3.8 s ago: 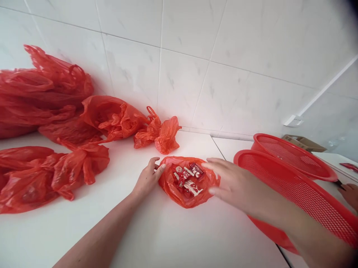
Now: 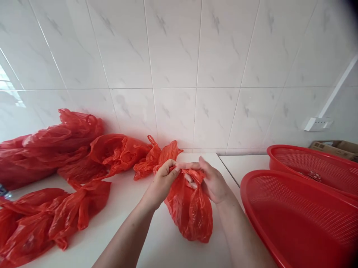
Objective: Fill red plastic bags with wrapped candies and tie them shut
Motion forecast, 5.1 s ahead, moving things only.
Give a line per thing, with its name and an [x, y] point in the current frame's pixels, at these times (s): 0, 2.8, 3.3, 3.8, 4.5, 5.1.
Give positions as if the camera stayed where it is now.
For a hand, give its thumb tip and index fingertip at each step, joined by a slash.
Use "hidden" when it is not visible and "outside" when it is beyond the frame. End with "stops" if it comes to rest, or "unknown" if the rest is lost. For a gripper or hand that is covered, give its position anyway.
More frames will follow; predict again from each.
red plastic bag of candies: [190, 205] [138, 240] [52, 169] hidden hidden hidden
red plastic bag: [169, 153] [169, 153] [169, 153] [169, 153] [184, 172] [182, 176]
left hand: [181, 166]/[182, 173] [134, 239]/[131, 241] [49, 165]/[51, 159] unknown
right hand: [198, 159]/[179, 164] [191, 185]/[190, 187] unknown

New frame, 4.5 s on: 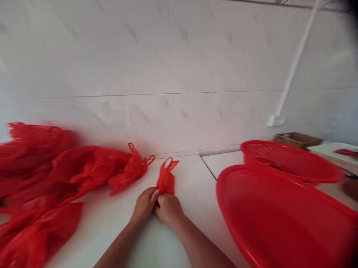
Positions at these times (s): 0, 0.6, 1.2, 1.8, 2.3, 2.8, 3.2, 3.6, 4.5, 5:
red plastic bag: [166, 179] [164, 184] [167, 183] [171, 185] [165, 190] [165, 199] [163, 201] [163, 194] [167, 195] [170, 200]
left hand: [159, 192]/[161, 193] [146, 197]/[148, 188] [168, 222]/[171, 223] [161, 209]/[156, 190] [135, 192]/[143, 192] [149, 203]/[152, 195] [136, 194]/[138, 194] [136, 194]/[139, 193] [129, 192]/[136, 189] [157, 212]/[161, 205]
right hand: [157, 203]/[157, 203] [187, 193]/[183, 188] [172, 189]/[171, 188] [175, 186]/[171, 187] [183, 183]/[181, 183] [179, 186]/[176, 189] [182, 180]/[185, 178] [170, 191]/[180, 183] [165, 211]/[163, 200] [165, 204]/[164, 199]

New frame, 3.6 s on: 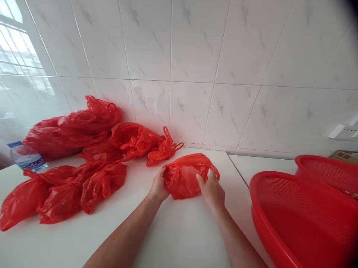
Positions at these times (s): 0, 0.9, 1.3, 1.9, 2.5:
red plastic bag: [189, 176] [193, 177] [197, 183] [203, 193] [200, 190]
left hand: [169, 169]/[172, 168] [165, 165]/[170, 164] [191, 187]/[195, 182] [183, 192]/[180, 173] [184, 189]/[178, 172]
right hand: [199, 174]/[208, 170] [191, 190]/[190, 181] [192, 184]/[191, 180] [202, 182]/[202, 182] [263, 206]/[259, 194]

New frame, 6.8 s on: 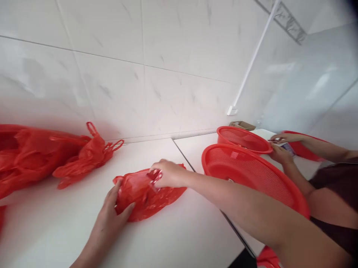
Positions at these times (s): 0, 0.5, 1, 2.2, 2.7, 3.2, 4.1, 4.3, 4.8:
red plastic bag: [150, 194] [148, 196] [154, 194] [152, 180] [139, 172] [144, 178] [144, 185] [139, 187] [145, 195]
handful of red wrapped candies: [155, 177] [152, 201] [152, 201] [146, 186] [131, 189] hidden hidden hidden hidden
red and white wrapped candy: [230, 180] [230, 180] [218, 162] hidden hidden hidden hidden hidden hidden
left hand: [132, 198]/[121, 179] [132, 197]/[121, 178] [129, 205]/[120, 181] [129, 186]/[107, 168] [85, 147]/[84, 126] [122, 203]/[118, 175] [125, 177]/[130, 174] [112, 178]/[122, 175] [130, 186]/[127, 187]

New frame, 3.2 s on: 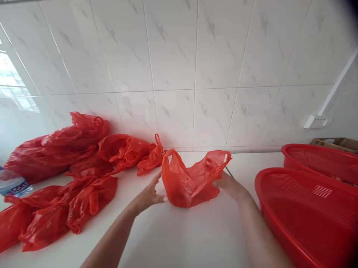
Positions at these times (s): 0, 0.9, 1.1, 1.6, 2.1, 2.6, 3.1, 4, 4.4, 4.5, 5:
red plastic bag: [191, 182] [191, 190] [189, 190] [195, 198] [193, 204] [194, 203] [192, 203] [197, 199] [201, 192] [202, 191] [207, 199]
left hand: [174, 197]/[172, 174] [177, 177]/[180, 176] [168, 176]/[174, 175] [180, 185]/[178, 186] [173, 179]/[174, 182] [189, 192]/[180, 175] [175, 178]/[182, 180] [184, 189]/[186, 188] [184, 184]/[183, 188] [182, 183]/[179, 189] [187, 188]/[189, 182]
right hand: [209, 180]/[205, 171] [199, 174]/[196, 175] [198, 175]/[193, 174] [200, 169]/[199, 172] [179, 196]/[178, 175] [184, 184]/[186, 187] [191, 177]/[183, 181] [202, 178]/[196, 173] [215, 176]/[212, 172] stops

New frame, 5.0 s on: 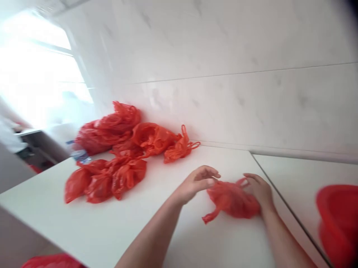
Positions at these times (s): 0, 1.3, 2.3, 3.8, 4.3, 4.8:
red plastic bag: [234, 199] [120, 169] stops
left hand: [216, 184]/[218, 179] [148, 155]/[145, 145] [199, 181]/[204, 179] [204, 183]/[207, 176] [190, 169]/[188, 169] [187, 166]/[193, 169]
right hand: [247, 178]/[243, 175] [241, 179]/[238, 177] [223, 172]/[214, 173] [227, 172]/[227, 171] [238, 172]/[240, 173] [243, 169]/[240, 173]

